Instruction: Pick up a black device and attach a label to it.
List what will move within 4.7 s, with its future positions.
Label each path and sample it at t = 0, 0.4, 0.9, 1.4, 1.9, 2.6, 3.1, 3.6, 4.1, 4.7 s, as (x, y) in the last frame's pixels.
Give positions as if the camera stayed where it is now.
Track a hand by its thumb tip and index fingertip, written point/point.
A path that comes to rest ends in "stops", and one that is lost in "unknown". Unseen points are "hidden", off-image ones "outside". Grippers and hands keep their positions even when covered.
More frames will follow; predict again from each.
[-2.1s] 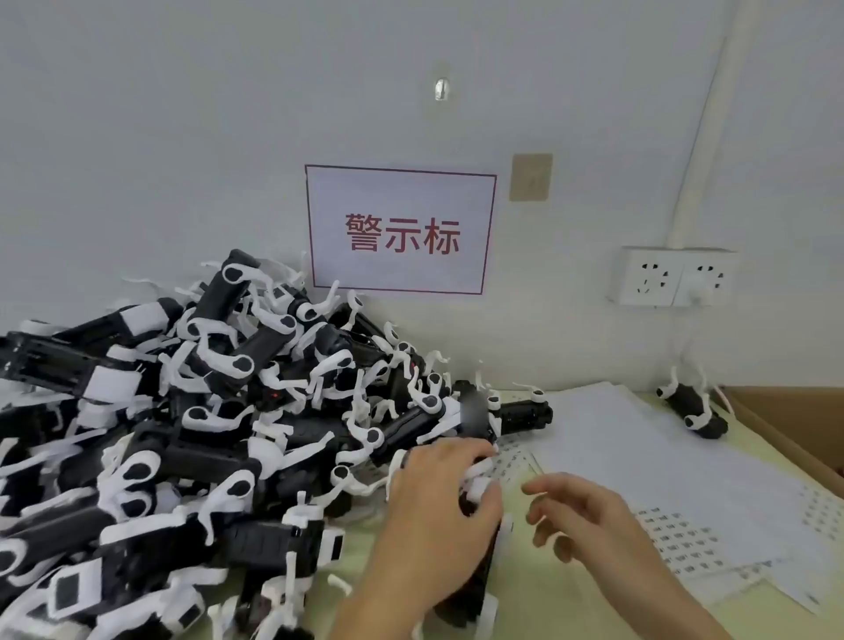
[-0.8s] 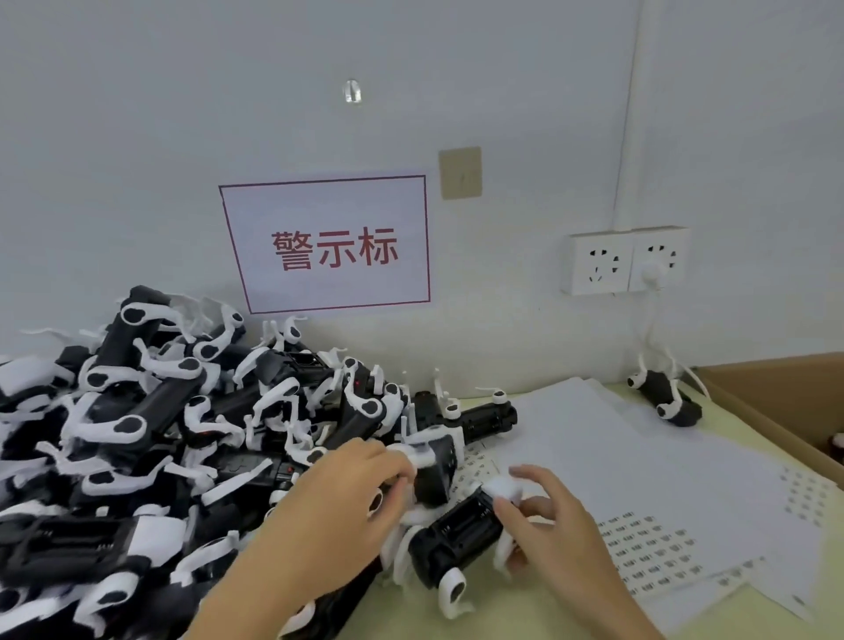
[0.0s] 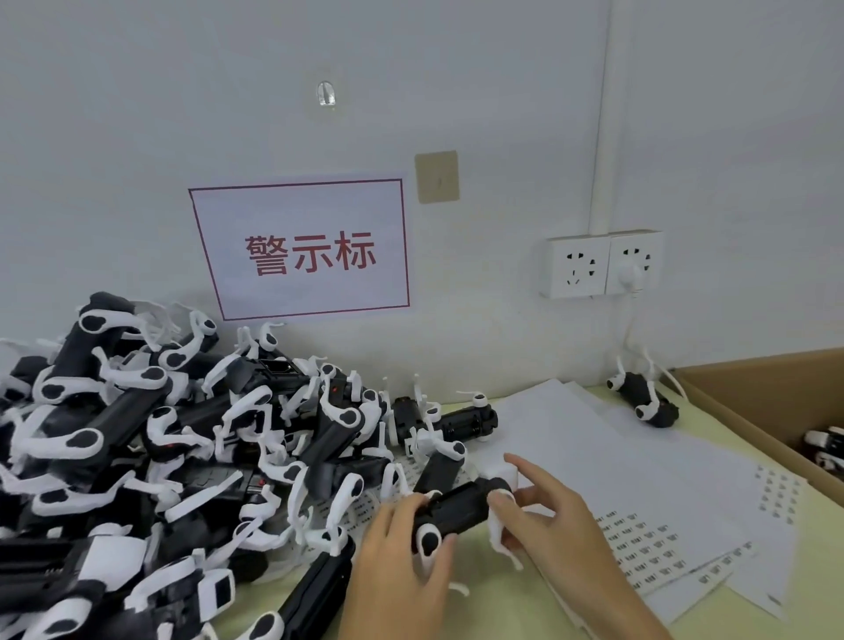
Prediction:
black robot dog toy with white legs: (460, 508) (438, 487) (426, 490) (460, 502) (473, 550) (482, 542) stops
white sheet of small labels: (600, 482) (600, 482) (600, 482) (600, 482) (600, 482) (600, 482) (586, 493) (588, 486) (589, 482) (583, 476)
left hand: (455, 528)/(440, 490) (422, 511)/(435, 503) (437, 518)/(449, 489) (428, 540)/(416, 475) (462, 581)/(457, 524) (475, 532)/(451, 495) (716, 620)/(693, 541) (682, 539)/(650, 501) (647, 507)/(642, 503) (636, 496)/(649, 503)
right hand: (485, 494)/(498, 452) (568, 467)/(550, 447) (477, 503)/(461, 480) (520, 501)/(499, 486) (524, 541)/(511, 537) (660, 513)/(704, 495) (678, 495)/(692, 471) (657, 527)/(654, 532) (656, 504)/(641, 499) (643, 506)/(650, 536)

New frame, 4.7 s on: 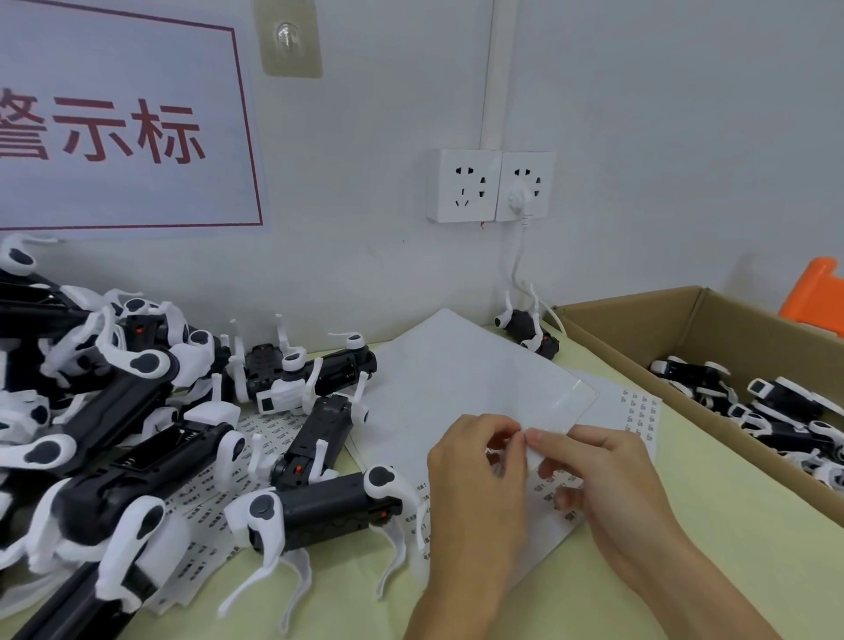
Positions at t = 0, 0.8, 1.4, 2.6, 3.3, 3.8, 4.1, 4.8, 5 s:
white sheet of small labels: (462, 412) (452, 408) (460, 409) (462, 434) stops
small white label sticker: hidden hidden hidden (341, 322) (388, 349) (418, 366) (424, 370) (429, 376) (427, 380)
left hand: (518, 429)/(531, 435) (514, 434)/(528, 452) (505, 432)/(524, 445) (375, 329)/(379, 339) (344, 380)/(354, 366) (375, 422)/(410, 343) (373, 424)/(409, 350) (366, 432)/(417, 359) (368, 428)/(415, 359)
right hand: (525, 439)/(531, 469) (517, 440)/(516, 466) (523, 433)/(524, 469) (514, 400)/(499, 390) (407, 414)/(378, 409) (431, 392)/(414, 390) stops

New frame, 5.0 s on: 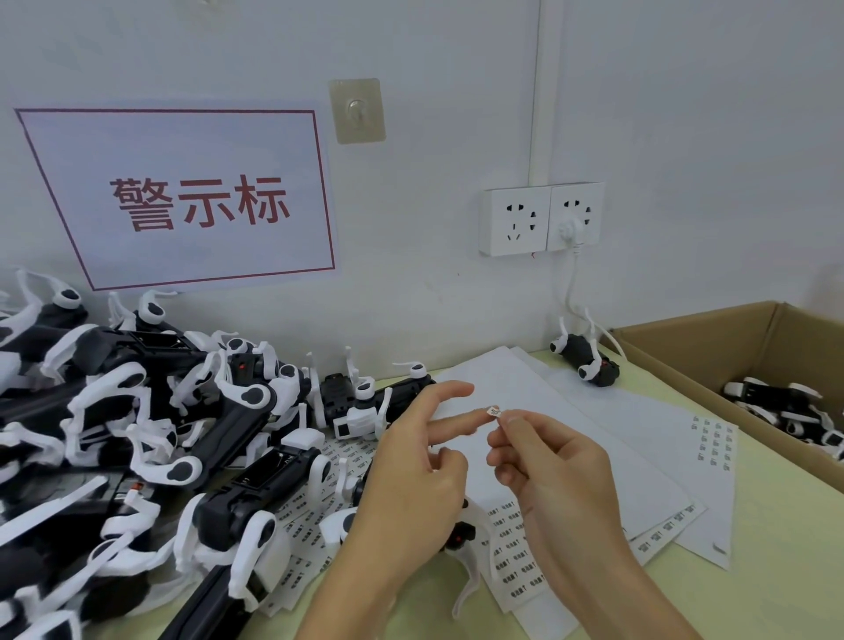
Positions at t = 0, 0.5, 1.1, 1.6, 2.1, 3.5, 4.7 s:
black robot dog toy with white legs: (402, 525) (402, 525) (402, 525) (402, 525) (411, 525) (479, 419) (443, 427)
small white label sticker: (494, 410) (476, 432) (473, 427) (484, 429) (480, 430) (583, 374) (486, 428)
left hand: (441, 454)/(483, 391) (466, 426)/(476, 437) (462, 423)/(470, 430) (425, 425)/(442, 419) (423, 531)/(424, 501) (463, 414)/(454, 406) (432, 413)/(437, 427)
right hand: (498, 419)/(484, 426) (481, 433)/(472, 445) (479, 426)/(469, 432) (490, 430)/(483, 445) (488, 431)/(481, 443) (532, 409)/(581, 377) (481, 429)/(491, 447)

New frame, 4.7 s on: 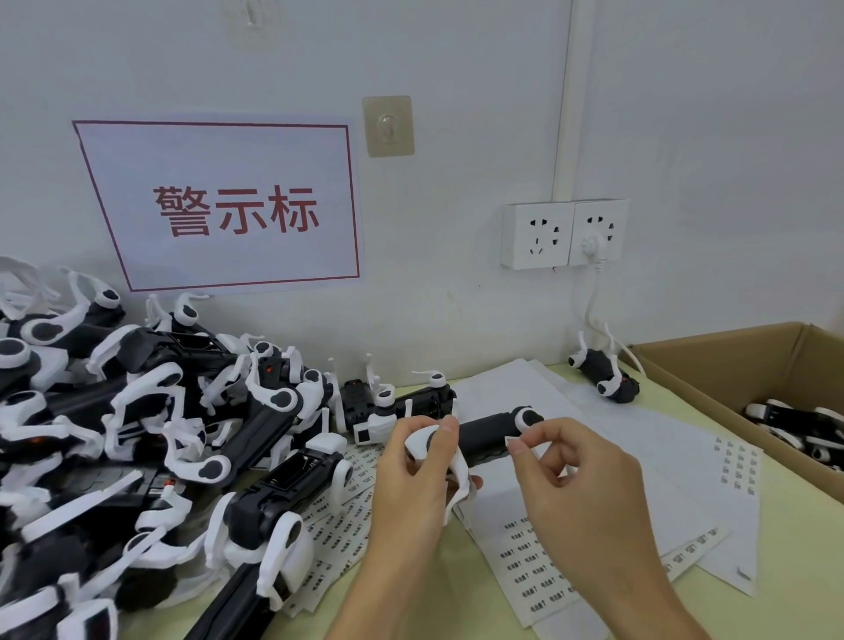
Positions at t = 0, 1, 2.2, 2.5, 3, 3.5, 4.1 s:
black robot dog toy with white legs: (480, 438) (491, 444) (494, 444) (495, 444) (497, 444) stops
small white label sticker: (510, 441) (520, 446) (522, 443) stops
left hand: (458, 423)/(460, 437) (469, 425)/(470, 441) (471, 429)/(471, 444) (470, 430)/(473, 445) (472, 430)/(470, 442) (484, 436)/(472, 444) (485, 437)/(473, 445)
right hand: (505, 441)/(515, 459) (519, 443)/(521, 468) (520, 439)/(521, 461) (520, 437)/(521, 461) (521, 437)/(522, 461) (524, 435)/(528, 460) (526, 435)/(533, 456)

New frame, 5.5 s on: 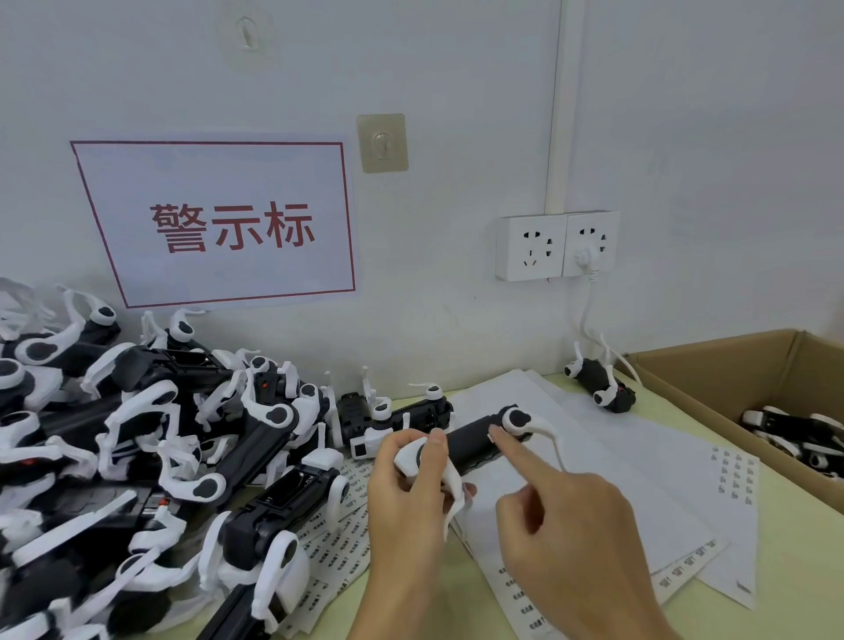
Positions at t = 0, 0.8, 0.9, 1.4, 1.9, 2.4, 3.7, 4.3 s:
black robot dog toy with white legs: (468, 445) (456, 434) (448, 431) (484, 440) (494, 443) (496, 443) (522, 450) (529, 443)
small white label sticker: (494, 434) (481, 421) (473, 418) (510, 436) (521, 440) (523, 442) (558, 464) (564, 455)
left hand: (441, 432)/(446, 454) (423, 421)/(429, 441) (413, 417)/(421, 435) (461, 435)/(455, 442) (469, 443)/(462, 444) (472, 442)/(465, 443) (516, 470)/(481, 411) (482, 428)/(484, 384)
right hand: (508, 495)/(469, 419) (523, 499)/(487, 429) (537, 489)/(496, 469) (510, 437)/(508, 434) (517, 450)/(521, 437) (521, 443)/(526, 442) (556, 441)/(539, 422) (569, 434)/(541, 442)

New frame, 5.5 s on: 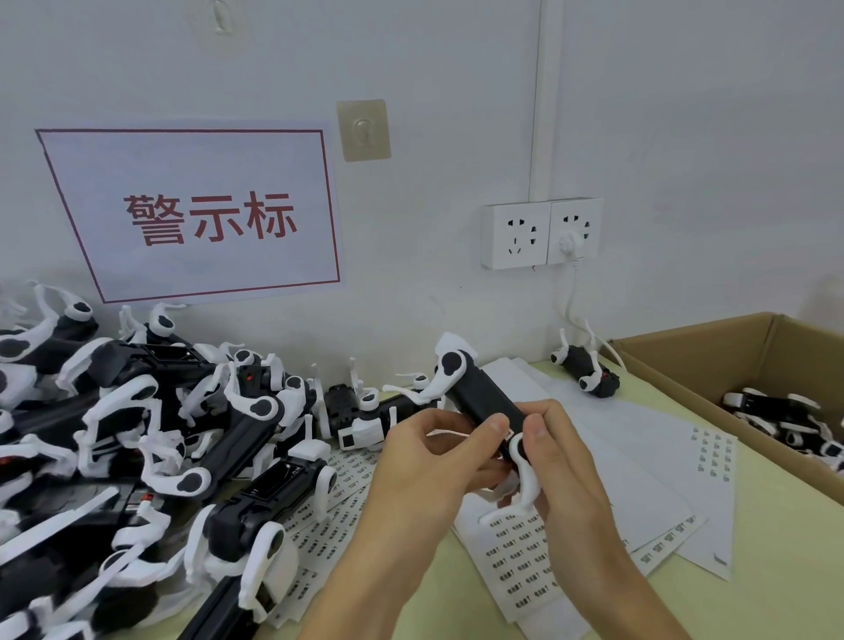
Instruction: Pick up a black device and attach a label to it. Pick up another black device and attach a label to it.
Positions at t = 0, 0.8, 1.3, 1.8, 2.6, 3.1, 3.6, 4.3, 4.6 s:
black robot dog toy with white legs: (485, 402) (492, 411) (503, 422) (489, 415) (591, 434) hidden hidden hidden hidden
black robot dog toy with white legs: hidden hidden hidden (421, 476) (421, 476) (421, 476) (421, 472) (504, 415) (498, 416)
small white label sticker: hidden (514, 432) (531, 421) hidden hidden hidden hidden hidden hidden
left hand: (505, 413)/(489, 430) (510, 414)/(507, 439) (489, 421)/(506, 452) (385, 373)/(409, 376) (434, 396)/(444, 396) (448, 441)/(458, 422) (458, 488)/(438, 452) (519, 476)/(493, 468) (453, 449)/(396, 408)
right hand: (524, 421)/(489, 428) (540, 411)/(504, 436) (547, 407)/(498, 433) (496, 456)/(501, 423) (628, 418)/(596, 433) (699, 441)/(668, 420) (484, 505)/(460, 489) (512, 453)/(484, 451) (509, 456)/(517, 407)

